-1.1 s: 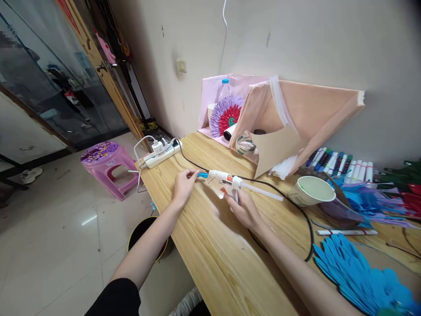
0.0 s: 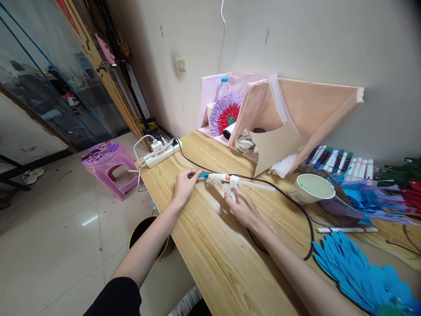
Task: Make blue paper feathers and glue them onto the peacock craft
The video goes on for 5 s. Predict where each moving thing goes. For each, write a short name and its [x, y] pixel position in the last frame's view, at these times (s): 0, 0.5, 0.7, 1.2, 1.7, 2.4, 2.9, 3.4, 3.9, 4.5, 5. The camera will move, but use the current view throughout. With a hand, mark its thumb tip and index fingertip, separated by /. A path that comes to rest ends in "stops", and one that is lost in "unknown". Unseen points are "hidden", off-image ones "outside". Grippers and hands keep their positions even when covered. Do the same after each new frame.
white hot glue gun: [227, 183] [228, 181] [232, 177] [230, 165] stops
folded blue paper feather cluster: [203, 176] [203, 174] [203, 173] [206, 176] [214, 183] [216, 186] [216, 187] [216, 188] [217, 189] [215, 185] [217, 185]
left hand: [203, 172]/[202, 173] [201, 171]/[201, 172] [201, 169]/[200, 171] [204, 171]/[203, 173] [212, 178]/[211, 180] [215, 180]/[213, 182] [216, 181]/[213, 183] [216, 182]/[215, 184] [217, 184]/[216, 185] [214, 180]/[213, 182] [216, 181]/[216, 181]
right hand: [227, 195]/[230, 202] [228, 193]/[228, 199] [230, 187]/[229, 191] [229, 174]/[231, 171] [225, 186]/[223, 186] [224, 188]/[222, 190] stops

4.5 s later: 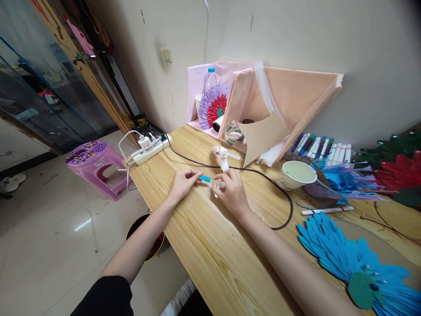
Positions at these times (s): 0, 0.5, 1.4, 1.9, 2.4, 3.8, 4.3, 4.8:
white hot glue gun: [222, 157] [222, 157] [222, 157] [225, 160] [227, 175] [225, 178] [226, 177] [216, 154]
folded blue paper feather cluster: [205, 178] [207, 179] [207, 176] [204, 173] [200, 170] [200, 170] [200, 169] [190, 171]
left hand: [204, 173]/[203, 176] [205, 174]/[206, 174] [204, 172]/[203, 175] [202, 174]/[201, 175] [199, 174]/[198, 171] [197, 170]/[197, 172] [197, 170]/[197, 171] [186, 173]/[186, 171]
right hand: [215, 182]/[214, 181] [214, 182]/[213, 182] [226, 173]/[228, 169] [223, 171]/[222, 172] [225, 188]/[223, 189] [224, 190]/[224, 195] [224, 189]/[222, 191] [215, 163]/[214, 164]

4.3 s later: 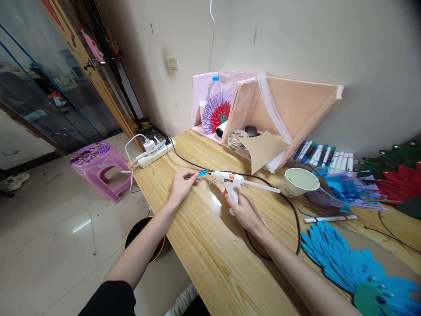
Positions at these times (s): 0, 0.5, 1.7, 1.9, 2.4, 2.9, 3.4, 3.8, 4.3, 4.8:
white hot glue gun: [230, 182] [219, 158] stops
folded blue paper feather cluster: [203, 173] [194, 174] outside outside outside outside outside outside outside outside
left hand: [201, 174]/[200, 175] [190, 176]/[189, 175] outside outside outside outside [399, 266]/[387, 257] [399, 270]/[389, 263] [388, 270]/[388, 266] [386, 276]/[385, 268]
right hand: [227, 193]/[225, 196] [218, 168]/[217, 168] outside outside outside outside outside outside outside outside

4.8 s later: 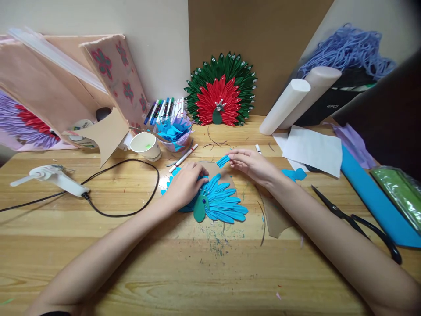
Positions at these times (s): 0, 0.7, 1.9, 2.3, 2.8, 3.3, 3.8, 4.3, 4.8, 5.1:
folded blue paper feather cluster: [223, 162] [228, 166] [205, 180] [204, 181] [202, 181] [202, 180] [202, 180] [203, 181] [203, 181] [208, 182]
left hand: [207, 180]/[207, 175] [198, 184]/[200, 186] [194, 196]/[204, 190] [192, 190]/[200, 184] [192, 189]/[201, 183] [192, 188]/[200, 183] [195, 187]/[199, 182] [196, 186]/[199, 182] [197, 188]/[200, 184] [193, 180]/[196, 176]
right hand: [229, 156]/[228, 155] [234, 159]/[230, 156] [203, 172]/[202, 174] [204, 173]/[200, 174] [201, 177]/[201, 181] [197, 175]/[201, 179] [206, 175]/[204, 178] [208, 177]/[205, 178] [209, 177]/[206, 178] [223, 169]/[217, 170]

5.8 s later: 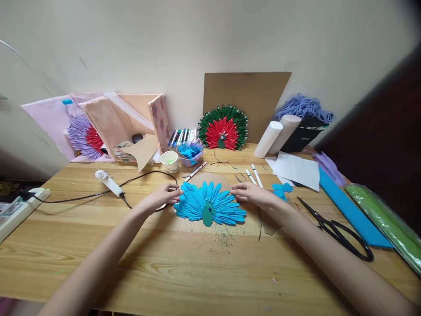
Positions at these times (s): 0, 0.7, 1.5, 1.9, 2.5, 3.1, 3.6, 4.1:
blue paper peacock on cardboard: [210, 201] [224, 191] [226, 193] [227, 194] [245, 173] [226, 185] [230, 190] [228, 196]
left hand: [186, 190]/[183, 188] [208, 173]/[206, 176] [213, 175]/[209, 175] [208, 169]/[209, 173] [221, 180]/[223, 183] [220, 186]/[218, 182] unknown
right hand: [230, 192]/[231, 194] [251, 188]/[249, 187] [252, 189]/[252, 190] [252, 188]/[252, 188] [271, 179]/[273, 182] [253, 188]/[252, 188] [256, 188]/[256, 186] [285, 189]/[285, 186]

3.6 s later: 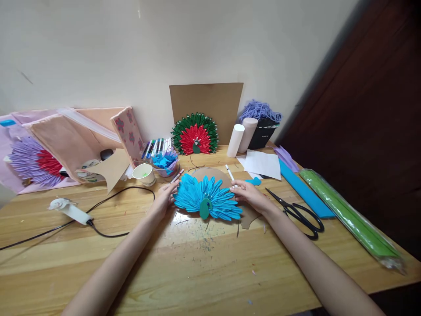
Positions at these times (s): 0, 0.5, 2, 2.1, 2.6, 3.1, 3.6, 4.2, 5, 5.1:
small blue paper petal: hidden [253, 183] [234, 185] [234, 185] [234, 187] [234, 184] [237, 186] [242, 188] [236, 187] [236, 187]
small blue paper petal: hidden hidden hidden hidden [255, 176] [255, 176] [257, 177] [246, 187] [240, 186] [240, 186]
right hand: [229, 189]/[229, 187] [254, 185]/[254, 182] [237, 184]/[235, 183] [237, 184]/[235, 183] [237, 185]/[235, 186] [236, 183]/[234, 181] [258, 180]/[257, 178] [246, 187]/[247, 186] [241, 185]/[240, 185] [241, 186]/[239, 186]

